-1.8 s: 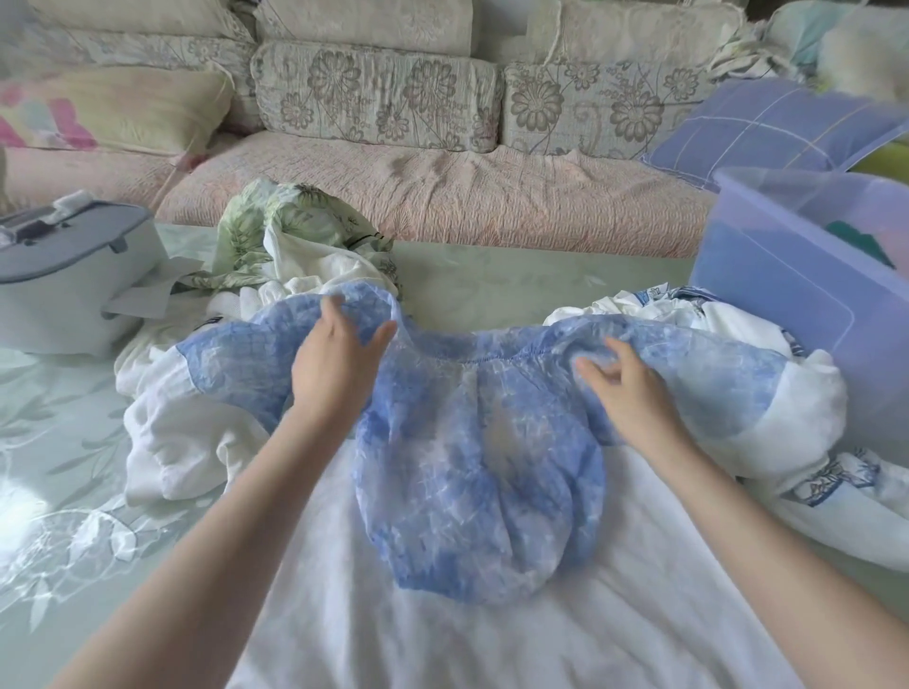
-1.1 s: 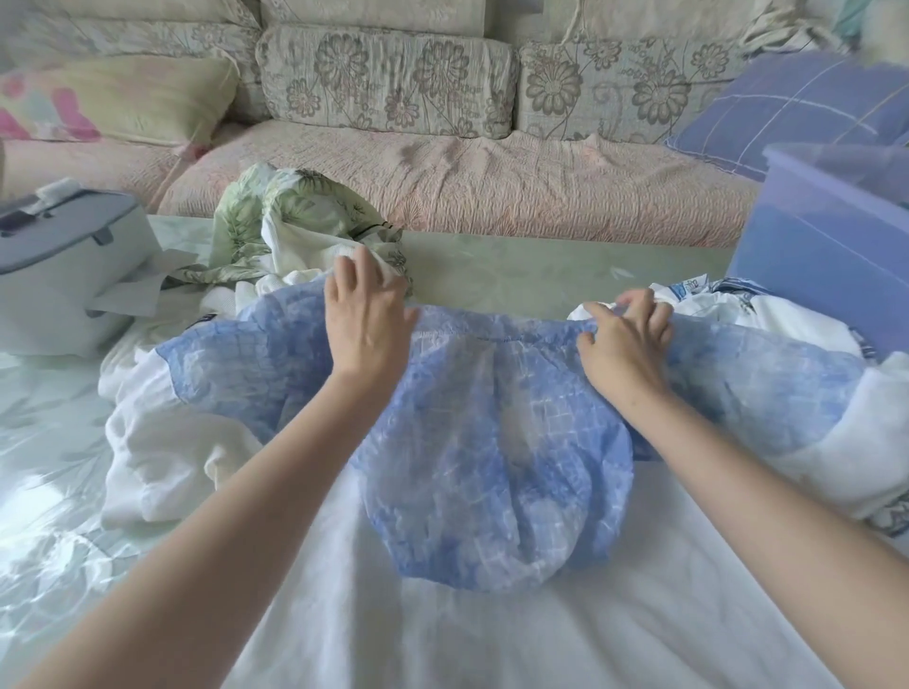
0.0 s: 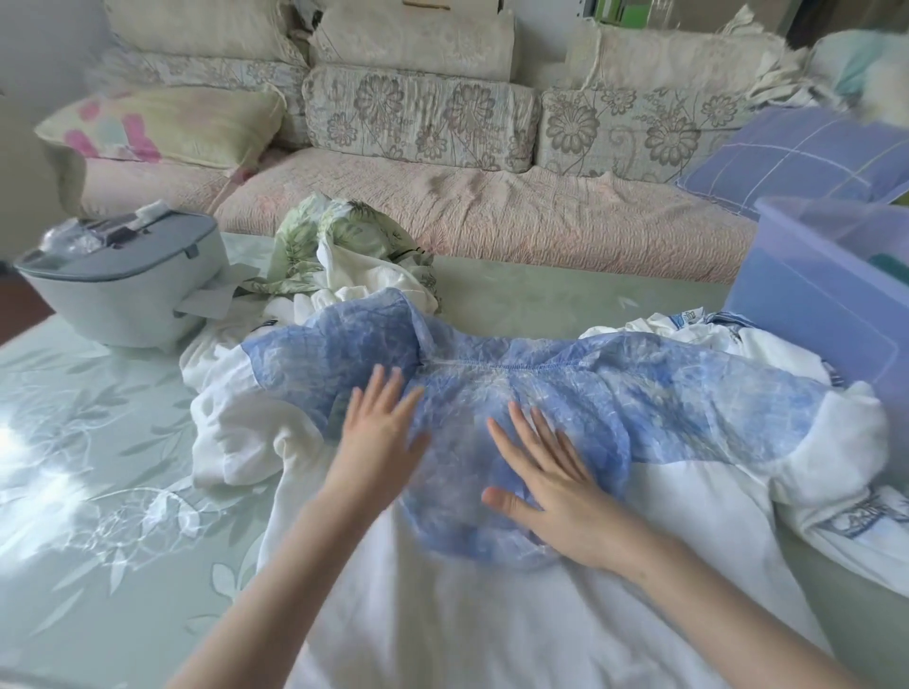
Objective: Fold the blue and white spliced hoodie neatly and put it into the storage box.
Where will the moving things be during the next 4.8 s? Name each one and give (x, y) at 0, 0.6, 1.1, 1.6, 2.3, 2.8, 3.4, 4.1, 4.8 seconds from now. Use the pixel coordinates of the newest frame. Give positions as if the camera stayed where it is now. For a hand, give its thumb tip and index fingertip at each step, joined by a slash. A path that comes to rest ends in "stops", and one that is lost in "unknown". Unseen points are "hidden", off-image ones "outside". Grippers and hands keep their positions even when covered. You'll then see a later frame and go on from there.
blue and white hoodie: (518, 497) (500, 509) (489, 509) (492, 500) (472, 494) (505, 483) (501, 483) (509, 490) (509, 490)
left hand: (434, 421)/(421, 373) (215, 411)/(180, 403) (249, 400)/(251, 410) (240, 400)/(232, 430) (260, 304)/(310, 310) (288, 319)/(277, 325) (308, 277)/(310, 280) (349, 394)/(345, 349) (389, 390)/(385, 341)
right hand: (494, 495)/(492, 413) (301, 448)/(308, 384) (272, 384)/(281, 350) (242, 385)/(256, 383) (270, 365)/(299, 334) (390, 335)/(385, 342) (386, 331)/(409, 334) (355, 418)/(368, 373) (393, 398)/(390, 363)

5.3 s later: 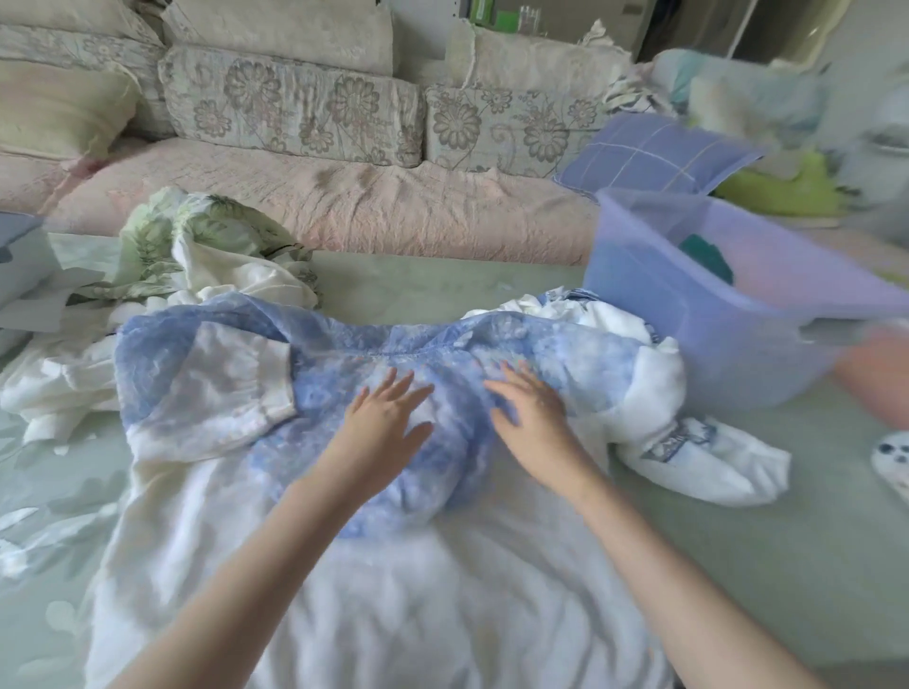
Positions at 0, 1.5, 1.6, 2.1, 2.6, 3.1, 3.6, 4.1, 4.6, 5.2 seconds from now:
blue and white hoodie: (391, 476) (379, 479) (378, 479) (380, 479) (377, 475) (376, 477) (373, 477) (377, 478) (383, 481) (385, 506)
left hand: (432, 414)/(435, 370) (486, 401)/(501, 387) (469, 389)/(487, 385) (501, 342)/(465, 365) (442, 367)/(408, 317) (439, 383)/(412, 343) (427, 353)/(429, 315) (475, 400)/(471, 353) (446, 448)/(451, 407) (157, 451)/(100, 433)
right hand: (492, 409)/(482, 379) (530, 388)/(564, 374) (524, 400)/(545, 382) (519, 450)/(479, 457) (515, 458)/(494, 412) (512, 332)/(509, 304) (527, 339)/(534, 331) (516, 427)/(515, 378) (564, 419)/(577, 403) (249, 469)/(258, 416)

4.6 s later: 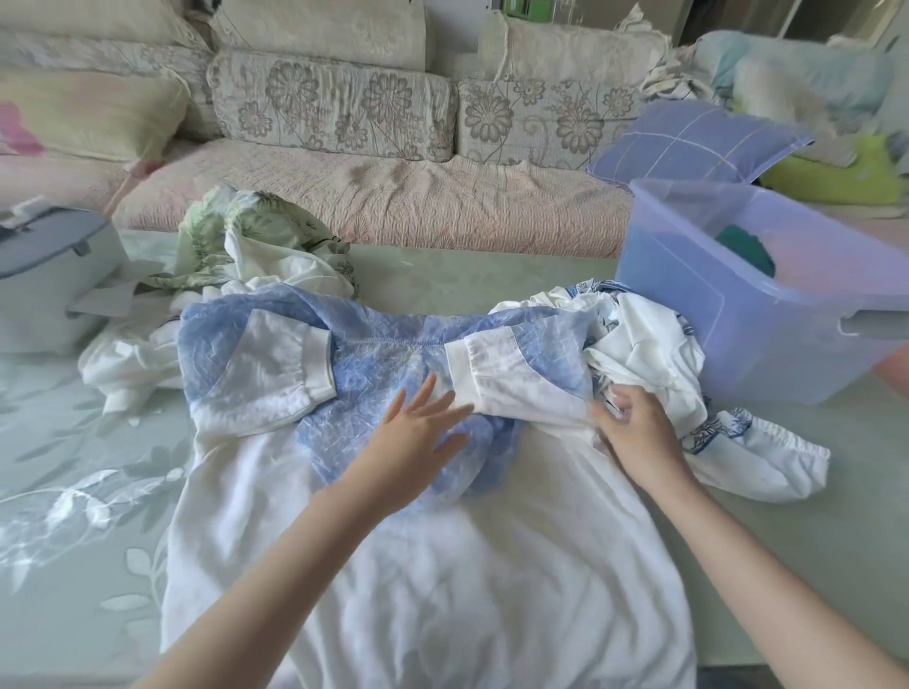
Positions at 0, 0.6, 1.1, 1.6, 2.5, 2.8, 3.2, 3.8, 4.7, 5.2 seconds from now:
blue and white hoodie: (412, 462) (414, 482) (396, 463) (404, 458) (458, 448) (454, 454) (451, 449) (446, 441) (476, 463) (470, 460)
left hand: (472, 430)/(478, 392) (211, 425)/(163, 407) (247, 396)/(235, 389) (272, 466)/(250, 411) (430, 466)/(437, 433) (421, 489)/(404, 428) (337, 417)/(319, 393) (331, 436)/(305, 432) (452, 422)/(436, 374) (479, 435)/(463, 390)
right hand: (589, 407)/(603, 392) (292, 442)/(300, 395) (182, 344)/(243, 327) (317, 295)/(325, 294) (398, 323)/(415, 278) (384, 366)/(393, 337) (353, 330)/(361, 302) (361, 321)/(370, 319) (562, 361)/(581, 352) (554, 389)/(570, 392)

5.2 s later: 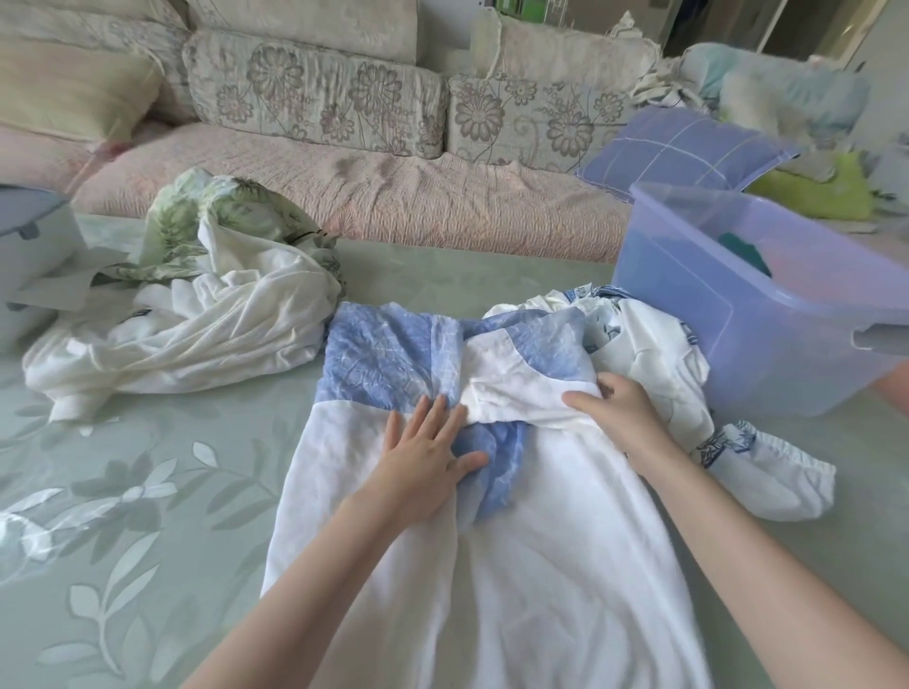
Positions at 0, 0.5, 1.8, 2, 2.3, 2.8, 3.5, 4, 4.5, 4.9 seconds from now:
blue and white hoodie: (469, 476) (422, 471) (423, 474) (428, 468) (430, 467) (422, 476) (427, 470) (426, 469) (421, 460) (432, 466)
left hand: (478, 447)/(459, 398) (400, 352)/(420, 381) (392, 339)/(402, 311) (371, 339)/(374, 309) (372, 365)/(368, 334) (391, 407)/(390, 365) (380, 401)/(374, 357) (377, 386)/(371, 347) (317, 361)/(311, 358) (382, 402)/(367, 359)
right hand: (558, 399)/(573, 402) (399, 405)/(434, 341) (460, 463)/(455, 445) (462, 371)/(468, 370) (437, 375)/(463, 362) (433, 377)/(459, 386) (406, 376)/(436, 365) (411, 366)/(442, 348) (369, 347)/(387, 347) (406, 354)/(426, 340)

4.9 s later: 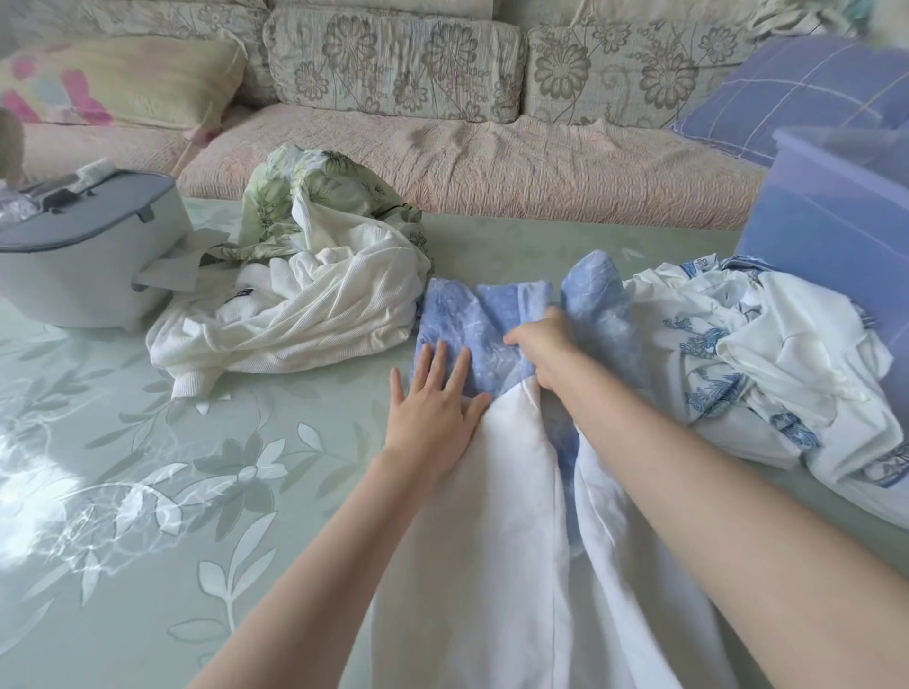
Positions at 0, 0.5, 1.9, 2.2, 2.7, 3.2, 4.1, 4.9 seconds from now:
blue and white hoodie: (540, 462) (527, 454) (536, 464) (530, 462) (532, 452) (533, 451) (520, 455) (540, 535)
left hand: (482, 389)/(463, 342) (440, 339)/(418, 307) (485, 370)/(474, 334) (550, 313)/(525, 296) (525, 298)/(523, 272) (538, 292)/(545, 247) (590, 362)/(591, 325) (511, 688)/(554, 623)
right hand: (503, 336)/(523, 321) (450, 319)/(458, 333) (545, 321)/(553, 308) (556, 516)/(578, 472) (565, 506)/(531, 496) (515, 539)/(507, 513) (523, 549)/(554, 498) outside

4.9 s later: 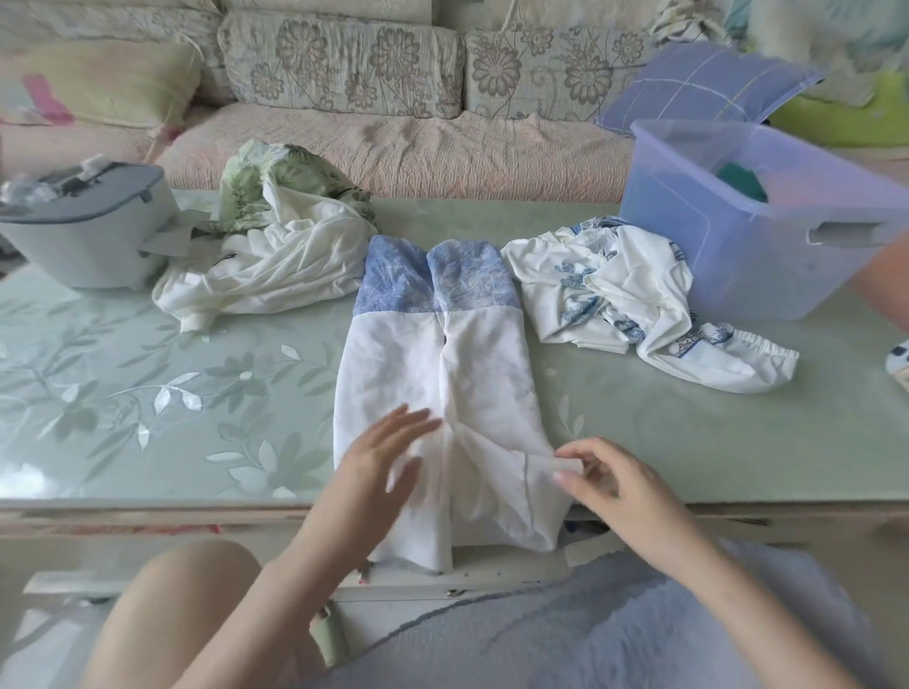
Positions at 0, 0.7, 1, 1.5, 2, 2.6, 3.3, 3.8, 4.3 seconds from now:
blue and white hoodie: (440, 376) (435, 391) (435, 391) (437, 399) (436, 398) (433, 400) (436, 398) (438, 366) (434, 364)
left hand: (420, 451)/(443, 412) (381, 513)/(395, 461) (352, 511)/(333, 484) (385, 525)/(378, 521) (398, 535)/(370, 517) (356, 589)/(393, 560) (375, 509)/(420, 490) (394, 400)/(371, 392) (385, 429)/(404, 399)
right hand: (550, 479)/(551, 462) (495, 569)/(466, 517) (523, 578)/(531, 538) (552, 536)/(527, 532) (501, 594)/(480, 548) (583, 539)/(492, 480) (547, 502)/(484, 490) (505, 403)/(521, 415) (508, 449)/(479, 407)

